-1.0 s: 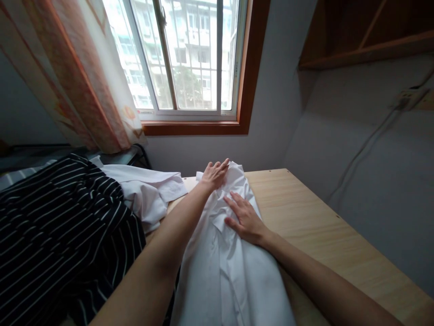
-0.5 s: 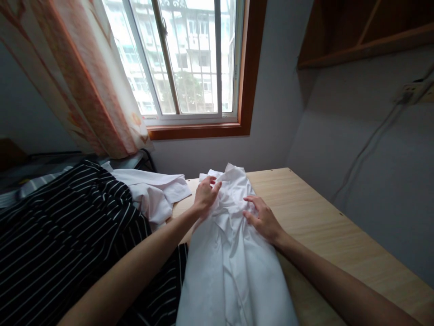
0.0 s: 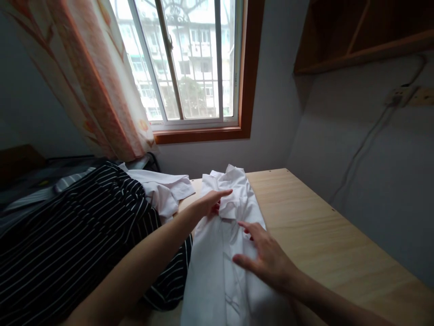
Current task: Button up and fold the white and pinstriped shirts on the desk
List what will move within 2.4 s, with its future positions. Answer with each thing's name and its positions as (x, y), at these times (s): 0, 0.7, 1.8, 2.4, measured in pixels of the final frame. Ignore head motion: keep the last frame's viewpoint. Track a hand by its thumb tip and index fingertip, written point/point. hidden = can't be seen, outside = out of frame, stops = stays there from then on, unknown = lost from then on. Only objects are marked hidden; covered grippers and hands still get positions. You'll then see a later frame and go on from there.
white collared shirt: (229, 249) (260, 255) (252, 250) (253, 252)
left hand: (234, 194)/(227, 199) (293, 182)/(291, 180) (307, 323)/outside outside
right hand: (234, 256)/(237, 224) (336, 258)/(342, 270) (279, 255)/(265, 248) (272, 270)/(260, 264)

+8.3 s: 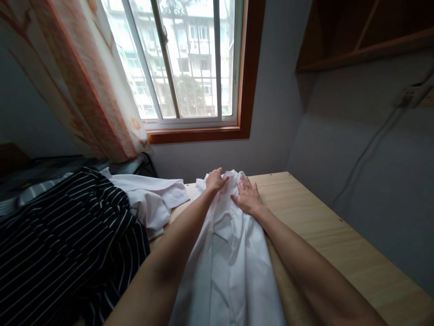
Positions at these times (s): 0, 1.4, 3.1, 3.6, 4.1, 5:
white collared shirt: (231, 249) (227, 257) (227, 296) (231, 323) outside (234, 235)
left hand: (228, 177)/(223, 171) (241, 252)/(246, 224) outside unknown
right hand: (232, 195)/(237, 182) (228, 195)/(226, 185) outside unknown

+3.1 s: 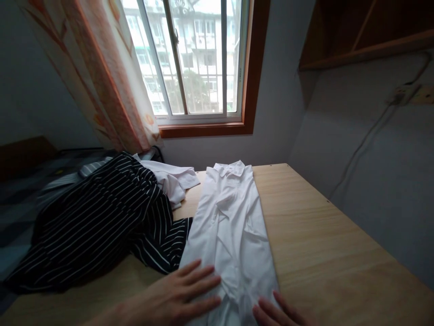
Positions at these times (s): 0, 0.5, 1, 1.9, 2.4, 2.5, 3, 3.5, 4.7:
white collared shirt: (231, 240) (234, 245) (238, 253) (236, 210) (236, 206) (236, 206) (236, 204) (234, 199) (235, 200)

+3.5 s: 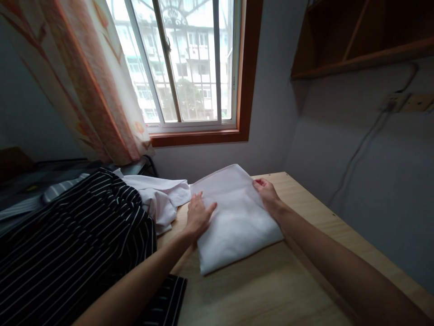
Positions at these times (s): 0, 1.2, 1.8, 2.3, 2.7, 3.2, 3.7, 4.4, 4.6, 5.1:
white collared shirt: (234, 217) (235, 218) (233, 224) (235, 231) (236, 231) (242, 231) (240, 229) (234, 232) (237, 231) (238, 229)
left hand: (213, 203)/(202, 193) (202, 189)/(199, 175) (219, 196)/(207, 190) (223, 202)/(212, 190) (248, 193)/(244, 182) (249, 175)/(247, 177) (248, 181)/(246, 180) (247, 220)/(241, 204) (247, 223)/(238, 206) (249, 225)/(235, 206)
right hand: (252, 180)/(251, 184) (256, 173)/(253, 173) (228, 186)/(228, 179) (246, 193)/(245, 186) (267, 216)/(270, 223) (269, 226)/(270, 237) (270, 232)/(270, 237) (230, 197)/(228, 191) (233, 192)/(233, 186) (250, 179)/(251, 172)

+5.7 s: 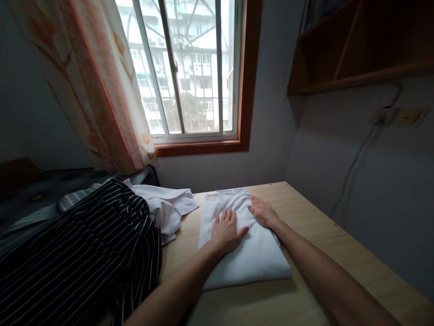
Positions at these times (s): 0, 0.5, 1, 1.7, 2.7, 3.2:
white collared shirt: (241, 240) (237, 242) (238, 238) (260, 227) (293, 212) (295, 215)
left hand: (248, 227)/(236, 213) (227, 204)/(223, 197) (224, 202)/(216, 194) (269, 281)/(259, 241) (305, 258)/(294, 232) (144, 247)/(124, 215)
right hand: (249, 205)/(251, 197) (233, 199)/(235, 193) (263, 199)/(265, 193) (276, 260)/(266, 239) (314, 231)/(318, 221) (320, 242)/(319, 225)

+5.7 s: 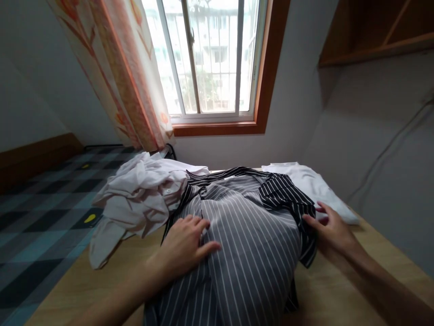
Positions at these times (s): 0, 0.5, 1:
black pinstriped shirt: (237, 240) (231, 236) (248, 242)
left hand: (220, 246)/(210, 229) (208, 272)/(222, 264) (184, 261)/(179, 268)
right hand: (306, 213)/(314, 203) (308, 238)/(307, 240) (381, 237)/(382, 235)

